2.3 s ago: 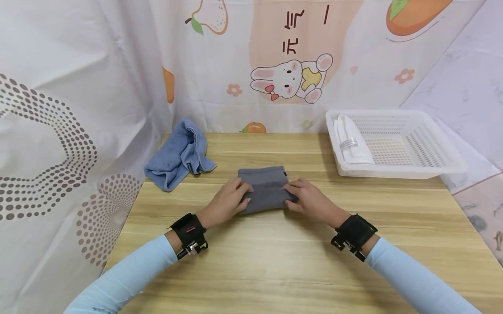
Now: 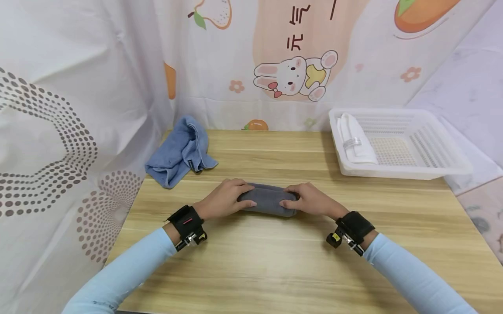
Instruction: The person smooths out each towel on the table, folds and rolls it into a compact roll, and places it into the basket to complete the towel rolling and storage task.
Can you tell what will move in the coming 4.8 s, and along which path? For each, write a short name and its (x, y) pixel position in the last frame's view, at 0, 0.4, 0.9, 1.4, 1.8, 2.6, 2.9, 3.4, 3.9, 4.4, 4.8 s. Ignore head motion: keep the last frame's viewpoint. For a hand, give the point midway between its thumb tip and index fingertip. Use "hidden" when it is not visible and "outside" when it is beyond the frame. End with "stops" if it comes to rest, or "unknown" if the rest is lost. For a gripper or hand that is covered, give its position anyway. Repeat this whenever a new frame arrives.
dark gray towel: (267, 200) (266, 198) (268, 197) (267, 197) (266, 198) (264, 217) (262, 214) (263, 212) (264, 208) (310, 170) (345, 151)
left hand: (259, 198) (261, 191) (265, 189) (260, 197) (259, 198) (258, 211) (256, 217) (257, 215) (259, 212) (271, 201) (337, 181)
right hand: (285, 202) (285, 196) (286, 199) (285, 198) (283, 204) (274, 215) (268, 217) (275, 217) (282, 211) (327, 182) (362, 165)

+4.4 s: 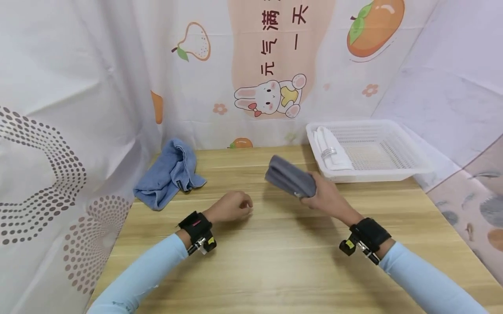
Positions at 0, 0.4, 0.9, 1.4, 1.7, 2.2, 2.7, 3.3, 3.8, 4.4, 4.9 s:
dark gray towel: (291, 178) (320, 158) (327, 147) (321, 142) (317, 141) (319, 139) (326, 138) (334, 138) (339, 140) (345, 138) (353, 137)
left hand: (258, 211) (316, 187) (332, 177) stops
right hand: (308, 188) (337, 169) (341, 158) (336, 152) (332, 150) (334, 148) (342, 147) (349, 148) (355, 149) (362, 147) (368, 147)

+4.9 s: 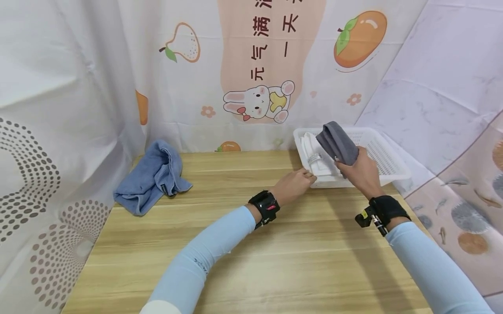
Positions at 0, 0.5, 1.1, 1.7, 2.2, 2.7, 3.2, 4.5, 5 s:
dark gray towel: (339, 144) (345, 142) (345, 142) (347, 142) (346, 145) (338, 149) (337, 151) stops
right hand: (353, 155) (359, 153) (362, 152) (363, 150) (362, 152) (356, 158) (355, 159) (345, 160) (348, 159)

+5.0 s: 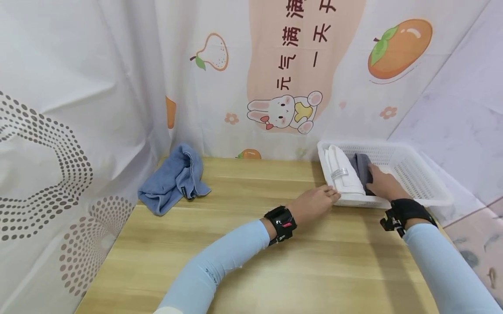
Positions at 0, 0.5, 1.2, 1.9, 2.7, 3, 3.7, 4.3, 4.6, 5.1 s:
blue towel: (174, 179) (174, 179) (195, 184) (217, 190) (260, 205) (274, 198) (269, 205) (277, 205) (279, 211) (272, 228)
right hand: (377, 176) (393, 173) (357, 185) (274, 206) (285, 194) (301, 179) (310, 193) (331, 193) (353, 204) (374, 209)

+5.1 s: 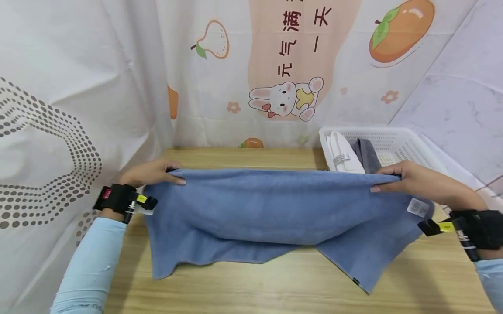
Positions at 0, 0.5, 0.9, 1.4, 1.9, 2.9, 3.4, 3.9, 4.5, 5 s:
blue towel: (277, 214) (271, 219) (270, 222) (270, 229) (269, 229) (268, 235) (268, 240) (269, 248) (270, 217) (270, 226)
left hand: (182, 183) (215, 211) (204, 228) (202, 195) (197, 179) (191, 186) (171, 204) (167, 247) (173, 215) (173, 226)
right hand: (377, 192) (339, 220) (358, 248) (360, 217) (345, 194) (362, 210) (375, 227) (374, 264) (377, 229) unknown

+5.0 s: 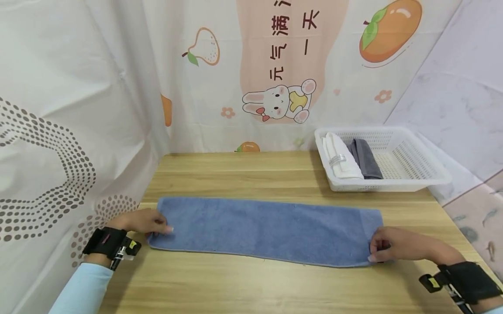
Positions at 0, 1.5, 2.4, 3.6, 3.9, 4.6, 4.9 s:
blue towel: (267, 230) (304, 230) (292, 230) (284, 231) (280, 231) (279, 223) (273, 218)
left hand: (168, 233) (267, 205) (240, 221) (240, 218) (249, 217) (262, 248) (270, 264)

